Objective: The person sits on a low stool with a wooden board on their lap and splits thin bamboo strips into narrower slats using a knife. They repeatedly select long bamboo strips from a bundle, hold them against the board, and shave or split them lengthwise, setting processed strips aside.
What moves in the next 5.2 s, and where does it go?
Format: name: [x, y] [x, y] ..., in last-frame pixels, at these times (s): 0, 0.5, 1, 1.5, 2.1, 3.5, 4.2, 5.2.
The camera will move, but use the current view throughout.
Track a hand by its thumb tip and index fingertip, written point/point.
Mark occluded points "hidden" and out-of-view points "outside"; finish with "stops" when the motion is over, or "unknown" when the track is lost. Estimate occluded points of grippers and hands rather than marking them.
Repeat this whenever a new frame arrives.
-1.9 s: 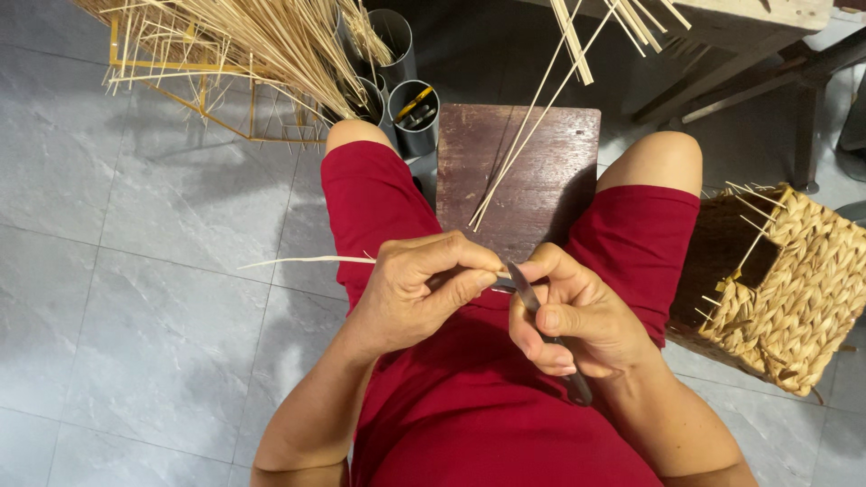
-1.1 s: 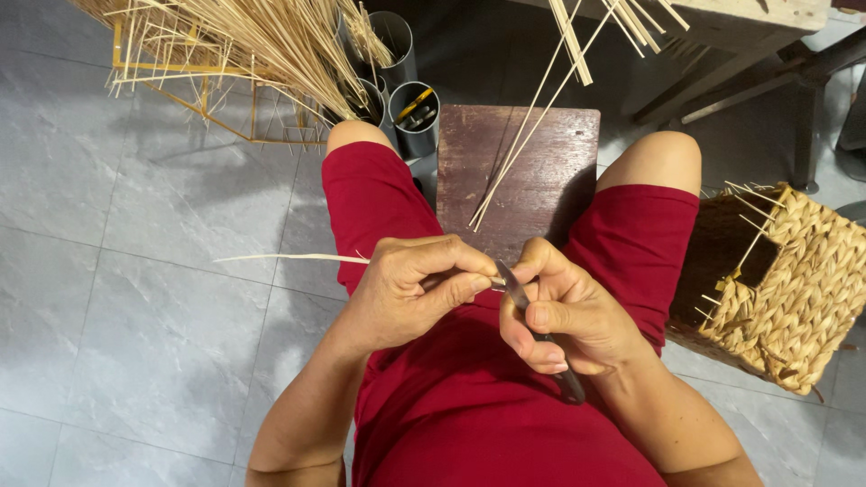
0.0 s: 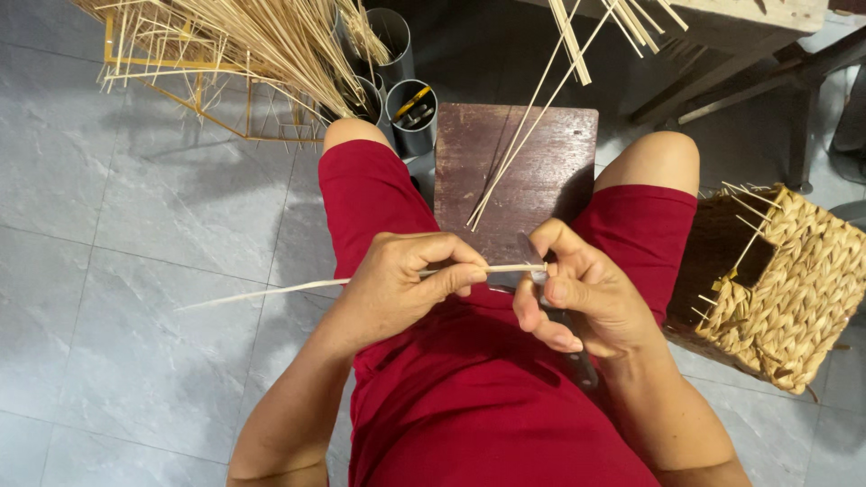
black-handled knife: [560, 326] [544, 320] [532, 316] [522, 306] [437, 295] outside outside [527, 184]
long bamboo strip: [363, 280] [373, 277] [399, 274] [445, 266] [382, 317] [513, 181] [531, 189] [506, 117]
left hand: [479, 272]/[482, 270] [480, 269]/[484, 268] [475, 264]/[473, 270] [472, 261]/[471, 255] [456, 364]/[467, 374] [458, 339]/[432, 369] [409, 359]/[378, 384] [494, 226]/[495, 235]
right hand: [553, 279]/[536, 254] [532, 273]/[519, 256] [520, 269]/[508, 255] [515, 273]/[508, 259] [413, 332]/[394, 314] outside outside [498, 171]/[496, 174]

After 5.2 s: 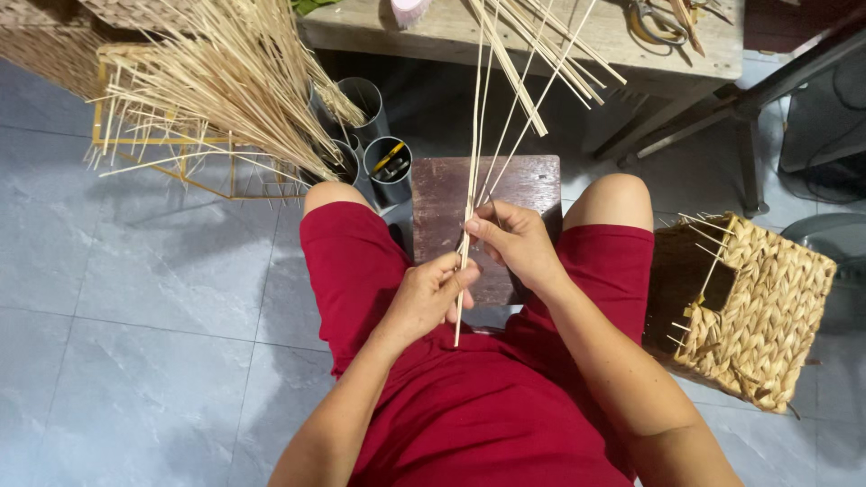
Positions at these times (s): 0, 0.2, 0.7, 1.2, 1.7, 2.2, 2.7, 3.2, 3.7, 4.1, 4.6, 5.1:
black-handled knife: [498, 233] [520, 222] [561, 201] [544, 209] [520, 250] [576, 270] [509, 297] [648, 279] [596, 315] [544, 334] [521, 353] [512, 362]
long bamboo strip: [472, 176] [456, 164] [444, 137] [480, 152] [474, 178] [283, 228] [338, 354] [314, 316] [318, 301] [403, 287] [446, 298] [450, 308]
thin bamboo slat: hidden [482, 161] [563, 136] stops
left hand: [471, 273]/[474, 280] [462, 252]/[473, 253] [453, 242]/[458, 234] [475, 246]/[476, 242] [480, 234]/[485, 219] [439, 234]/[438, 224] [468, 281]/[457, 271] [388, 282]/[382, 279] [376, 288]/[377, 279] [442, 335]/[442, 308] [447, 303]/[453, 283] [453, 318]/[459, 286]
right hand: [470, 223]/[470, 226] [479, 212]/[476, 210] [548, 165]/[548, 165] [521, 196]/[513, 187] [497, 263]/[494, 262] [565, 277]/[554, 208] [499, 301]/[480, 251] [665, 214]/[686, 172] [595, 284]/[588, 225] [523, 309]/[498, 266] [526, 314]/[493, 266] [515, 317]/[489, 274]

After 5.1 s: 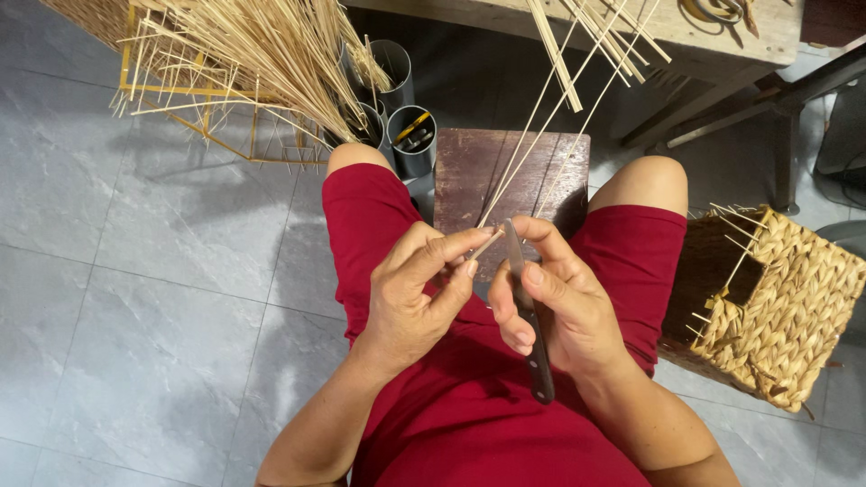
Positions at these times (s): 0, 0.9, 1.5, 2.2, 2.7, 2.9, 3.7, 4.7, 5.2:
black-handled knife: [528, 311] [521, 324] [518, 327] [508, 320] [507, 318] [510, 309] [503, 313] [483, 301] [471, 297]
long bamboo strip: [471, 254] [488, 245] [489, 248] [483, 255] [477, 253] [470, 253] hidden [468, 204] [469, 199]
left hand: [472, 266]/[482, 232] [475, 265]/[484, 242] [479, 264]/[484, 247] [481, 265]/[477, 248] [470, 264]/[477, 259] [459, 265]/[470, 247] [499, 223]/[491, 216] [491, 177]/[487, 179] [479, 177]/[476, 146]
right hand: [535, 266]/[511, 226] [529, 274]/[508, 235] [528, 278]/[506, 239] [515, 269]/[497, 239] [502, 264]/[487, 241] [504, 258]/[487, 237] [483, 249]/[465, 248] [459, 245]/[453, 243] [446, 253]/[441, 249]

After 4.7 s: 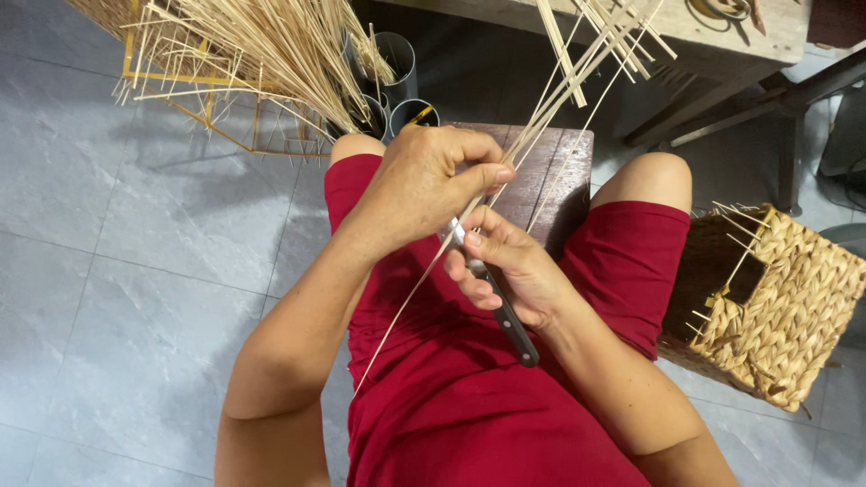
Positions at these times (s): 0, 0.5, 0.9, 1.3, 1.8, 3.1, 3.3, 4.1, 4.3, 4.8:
black-handled knife: [492, 294] [480, 290] [484, 290] [457, 312] [466, 320] [541, 182] [554, 178] [569, 153] [573, 145] [560, 133]
long bamboo strip: [480, 196] [481, 192] [475, 191] [462, 163] [422, 95] [527, 112] [557, 103] [518, 10] outside [522, 18]
thin bamboo slat: hidden hidden hidden hidden hidden [473, 95] [466, 71] [488, 64] stops
left hand: [506, 169]/[500, 171] [493, 169]/[490, 138] [480, 195]/[482, 197] [484, 131]/[487, 133] [413, 4]/[423, 12] [493, 72]/[491, 52] [486, 69]/[482, 50] [527, 33]/[535, 28] outside [522, 4]/[532, 7]
right hand: [470, 237]/[463, 235] [456, 246]/[451, 242] [454, 244]/[449, 241] [427, 273]/[424, 272] [431, 285]/[428, 285] [525, 146]/[517, 148] [544, 139]/[537, 142] [554, 125]/[548, 113] [578, 121]/[562, 99] [566, 93]/[567, 70]

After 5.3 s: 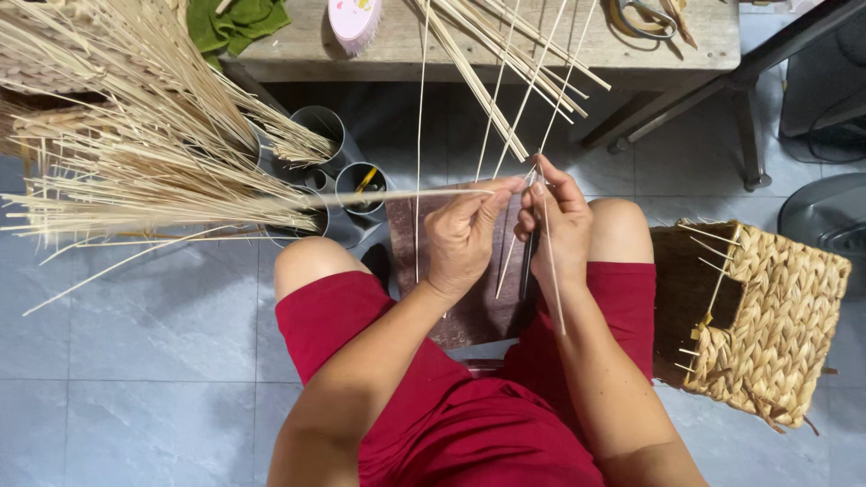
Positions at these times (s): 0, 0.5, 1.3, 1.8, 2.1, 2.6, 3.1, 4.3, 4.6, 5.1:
black-handled knife: [530, 237] [600, 205] [573, 189] [620, 165] [636, 163] [656, 174] [535, 200] [537, 204] [565, 186] [606, 180]
long bamboo strip: [467, 191] [471, 133] [537, 168] [522, 174] [518, 181] [489, 123] [544, 137] [566, 143] [551, 159] [537, 175]
left hand: [505, 193]/[514, 182] [489, 184]/[494, 171] [473, 223]/[477, 223] [446, 222]/[454, 222] [445, 225]/[453, 227] [430, 206]/[442, 206] [492, 200]/[501, 206] [486, 203]/[487, 221] [473, 209]/[475, 227] [454, 220]/[464, 213]
right hand: [540, 187]/[542, 161] [618, 156]/[599, 140] [566, 161]/[561, 145] [620, 126]/[617, 117] [644, 121]/[640, 113] [680, 123]/[665, 116] [523, 188]/[510, 169] [530, 183]/[521, 174] [559, 169]/[552, 163] [609, 144]/[602, 139]

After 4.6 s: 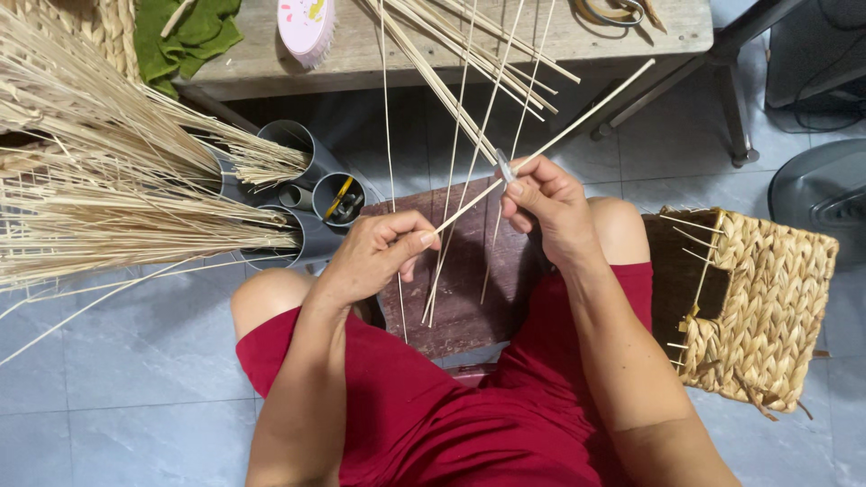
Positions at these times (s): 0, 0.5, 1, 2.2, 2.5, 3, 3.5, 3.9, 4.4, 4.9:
black-handled knife: [522, 200] [563, 191] [500, 211] [522, 206] [602, 185] [508, 214] [521, 210] [537, 205] [560, 202] [535, 212]
long bamboo strip: [505, 176] [493, 192] [485, 181] [474, 201] [449, 199] [475, 195] [480, 204] [475, 210] [476, 213] [455, 144]
left hand: [429, 233]/[434, 248] [413, 243]/[424, 233] [444, 214]/[451, 219] [434, 229]/[437, 237] [404, 232]/[412, 238] [450, 224]/[454, 210] [460, 222]/[460, 229] [453, 230]/[453, 238] [448, 230]/[448, 239] [432, 186]/[443, 191]
right hand: [515, 184]/[508, 177] [563, 155]/[556, 149] [486, 198]/[477, 184] [514, 186]/[507, 175] [600, 149]/[596, 124] [497, 200]/[486, 180] [511, 194]/[498, 185] [530, 183]/[521, 173] [566, 165]/[557, 154] [517, 194]/[510, 148]

